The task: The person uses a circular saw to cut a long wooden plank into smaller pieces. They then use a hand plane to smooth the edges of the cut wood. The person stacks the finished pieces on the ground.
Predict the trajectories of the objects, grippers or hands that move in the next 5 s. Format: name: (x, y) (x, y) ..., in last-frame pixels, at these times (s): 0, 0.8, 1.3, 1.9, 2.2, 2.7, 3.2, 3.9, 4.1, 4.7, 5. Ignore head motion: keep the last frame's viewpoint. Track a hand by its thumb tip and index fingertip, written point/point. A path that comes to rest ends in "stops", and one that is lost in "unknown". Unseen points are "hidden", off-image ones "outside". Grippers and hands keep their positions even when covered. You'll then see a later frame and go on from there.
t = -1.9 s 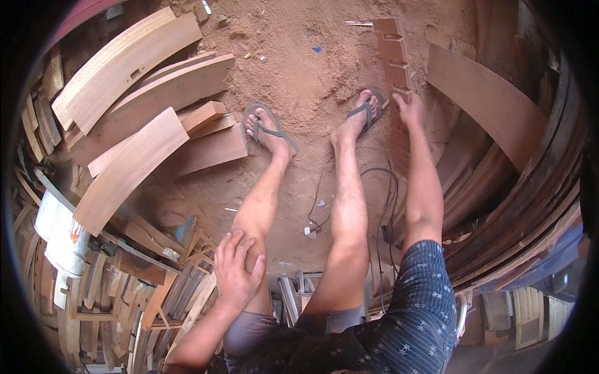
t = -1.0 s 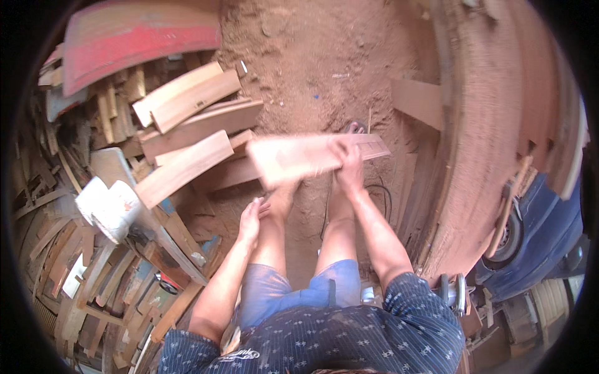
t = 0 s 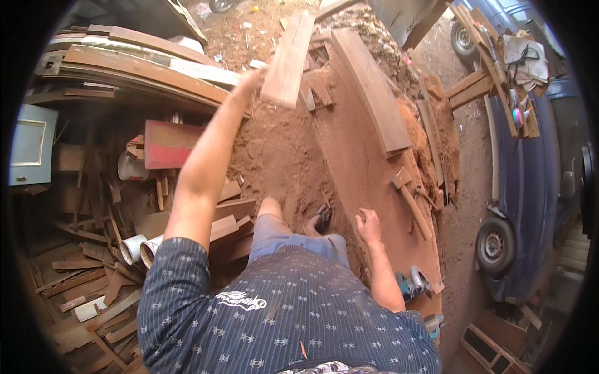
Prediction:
short slotted plank: (289, 58) (317, 59) stops
wooden mallet: (410, 199) (410, 199) (410, 199) (415, 205) (415, 206) (417, 210) (421, 214) hidden hidden hidden hidden
small dark hammer: (425, 197) (425, 197) (425, 197) (425, 197) (425, 197) (425, 197) (425, 197) (425, 197) (425, 197) (423, 190) (412, 195)
left hand: (286, 70)/(285, 74) (211, 194)/(209, 200) (248, 125)/(245, 129) (257, 161)/(256, 166) (296, 156)/(295, 156) (273, 191)/(271, 193) (281, 187)/(279, 188) (279, 195)/(277, 196) (276, 197)/(273, 199) (285, 193)/(282, 195) (278, 198)/(276, 201)
right hand: (361, 219)/(366, 211) (328, 218)/(333, 217) (326, 231)/(332, 231) (399, 213)/(414, 207) (405, 220)/(415, 212) (409, 225)/(414, 218) (410, 231)/(415, 226) (410, 204)/(427, 191) (405, 215)/(420, 202) (418, 189)/(424, 184) (410, 192)/(418, 187)

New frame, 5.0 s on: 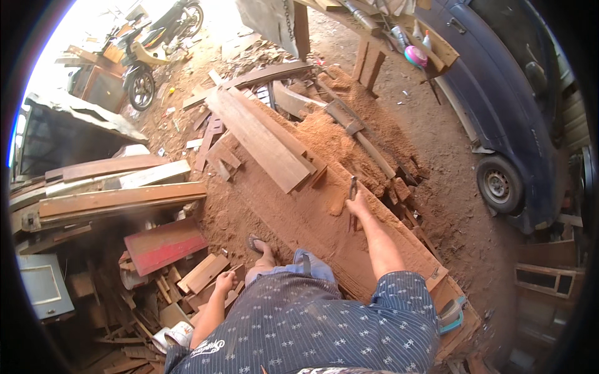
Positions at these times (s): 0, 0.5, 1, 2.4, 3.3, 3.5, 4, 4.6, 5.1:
small dark hammer: (353, 201) (354, 137) (354, 15) hidden hidden hidden hidden hidden hidden
plain wooden plank: (257, 138) (257, 138) (257, 138) (248, 151) (228, 200) (228, 202) (218, 208) (233, 192) (269, 193)
plain wooden plank: hidden hidden hidden (267, 170) (244, 187) (245, 189) (234, 197) (247, 181) (280, 187)
left hand: (234, 271)/(236, 273) (236, 260)/(238, 260) (240, 270)/(243, 271) (269, 194)/(278, 201) (246, 223)/(268, 220) (245, 225)/(269, 221) (221, 230)/(249, 217) (256, 217)/(282, 214) (264, 218)/(262, 217)
right hand: (350, 199)/(358, 187) (351, 156)/(352, 154) (336, 46)/(353, 29) (279, 196)/(292, 195) (244, 218)/(262, 203) (244, 220)/(256, 205) (240, 222)/(242, 202) (265, 229)/(280, 204) (301, 225)/(307, 201)

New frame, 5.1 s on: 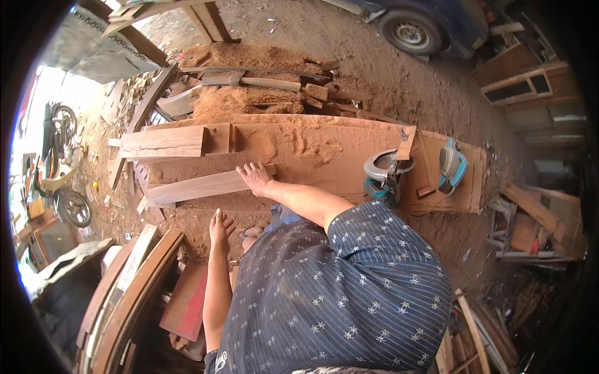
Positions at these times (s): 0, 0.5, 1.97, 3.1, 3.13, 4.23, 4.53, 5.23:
plain wooden plank: (213, 176) (199, 187) stops
hand saw with red handle: (426, 168) (426, 168) (358, 253) (262, 207) (262, 207) (264, 221) stops
left hand: (218, 210)/(220, 211) (230, 205)/(215, 188) (239, 183)/(242, 168) (241, 178)/(245, 166) (241, 178)/(245, 166) (240, 186)/(244, 170) (239, 189)/(245, 176) (238, 189)/(247, 181)
right hand: (254, 189)/(240, 167) (432, 158)/(434, 159) (347, 283)/(339, 286) (260, 236)/(259, 237) (261, 236)/(259, 237) (264, 249)/(262, 251) stops

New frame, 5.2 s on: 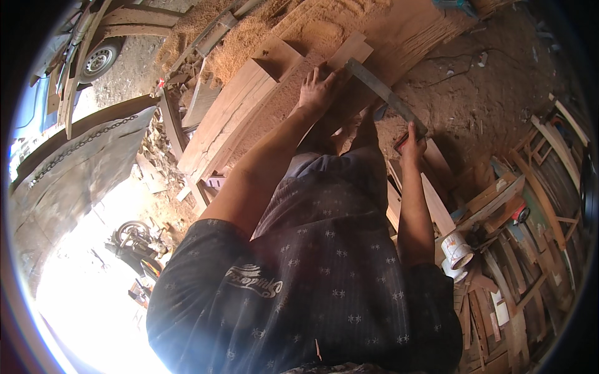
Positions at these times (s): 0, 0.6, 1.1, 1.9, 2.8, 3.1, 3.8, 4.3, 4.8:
plain wooden plank: (339, 87) (339, 87) (339, 87) (296, 140) (321, 174) (322, 208) (372, 210) (385, 218) (363, 220)
plain wooden plank: (338, 60) (338, 60) (338, 60) (290, 119) (287, 102) (279, 125) (353, 108) (371, 128) (341, 117)
hand saw with red handle: (387, 96) (386, 95) (418, 70) (391, 18) stops
left hand: (341, 84)/(341, 70) (342, 84)/(342, 71) (328, 110)/(302, 83) (329, 134)/(318, 134) (310, 140)/(303, 107) (314, 172)/(305, 138) (365, 199)/(357, 180) (390, 216)/(384, 201) (368, 229)/(367, 217)
right hand: (412, 122)/(409, 128) (412, 121)/(409, 126) (441, 96)/(433, 103) (354, 76)/(322, 63) (370, 96)/(338, 70) (363, 125)/(310, 110) (359, 195)/(363, 182) (375, 212)/(379, 197) (349, 222)/(350, 211)

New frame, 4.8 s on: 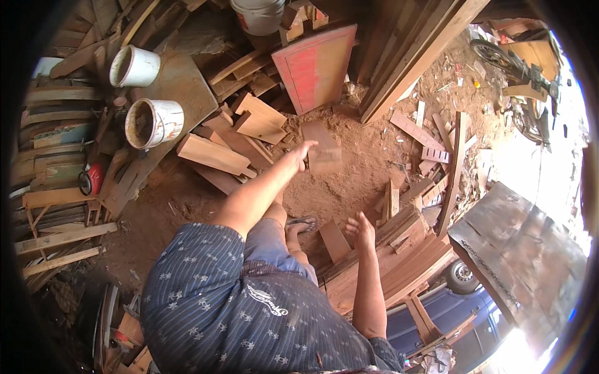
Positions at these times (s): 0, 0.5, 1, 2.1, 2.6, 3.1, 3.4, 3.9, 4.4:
plain wooden plank: (321, 147) (302, 97) stops
cracked wooden plank: (414, 269) (414, 269) (414, 269) (416, 269) (390, 251) (387, 255) (385, 249) (394, 266) (389, 271)
plank with thin cross grooves: hidden hidden hidden (407, 293) (416, 284) (404, 309) (392, 317) (383, 319) (389, 329)
left hand: (317, 142)/(316, 149) (277, 88)/(289, 98) (281, 138)/(276, 143) (390, 277)/(382, 266) (373, 267)/(377, 256) (375, 268)/(373, 260) (376, 261)/(369, 253) (393, 278)/(383, 274) (388, 282)/(377, 280)
right hand: (361, 213)/(355, 215) (353, 259)/(350, 260) (354, 247)/(355, 245) (387, 285)/(394, 284) (377, 286)/(394, 290) (379, 314)/(380, 302) (366, 321)/(368, 315) (370, 308)/(372, 313) (389, 287)/(383, 278)

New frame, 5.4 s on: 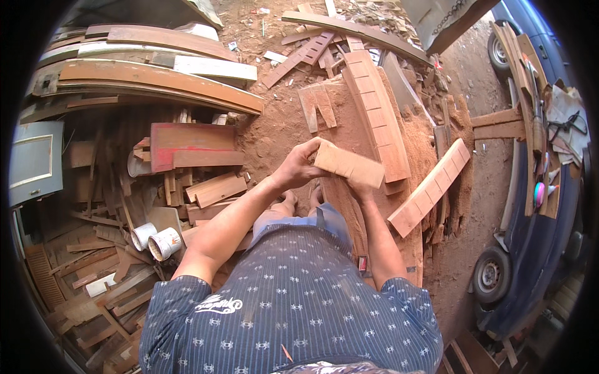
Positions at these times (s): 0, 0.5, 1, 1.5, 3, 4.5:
cracked wooden plank: (346, 178) (315, 111) (311, 152) (322, 159) (356, 145) (357, 162)
plank with thin cross grooves: (431, 187) (431, 187) (431, 187) (431, 187) (431, 187) (413, 226)
left hand: (336, 173)/(336, 150) (288, 78)/(298, 79) (249, 106)/(277, 106) (305, 125)/(329, 135) (277, 194)/(278, 194) (289, 232)/(289, 226)
right hand: (341, 171)/(344, 158) (342, 174)/(348, 155) (346, 196)/(345, 189) (346, 186)/(325, 194) (359, 193)/(373, 185) (400, 256)/(399, 254)

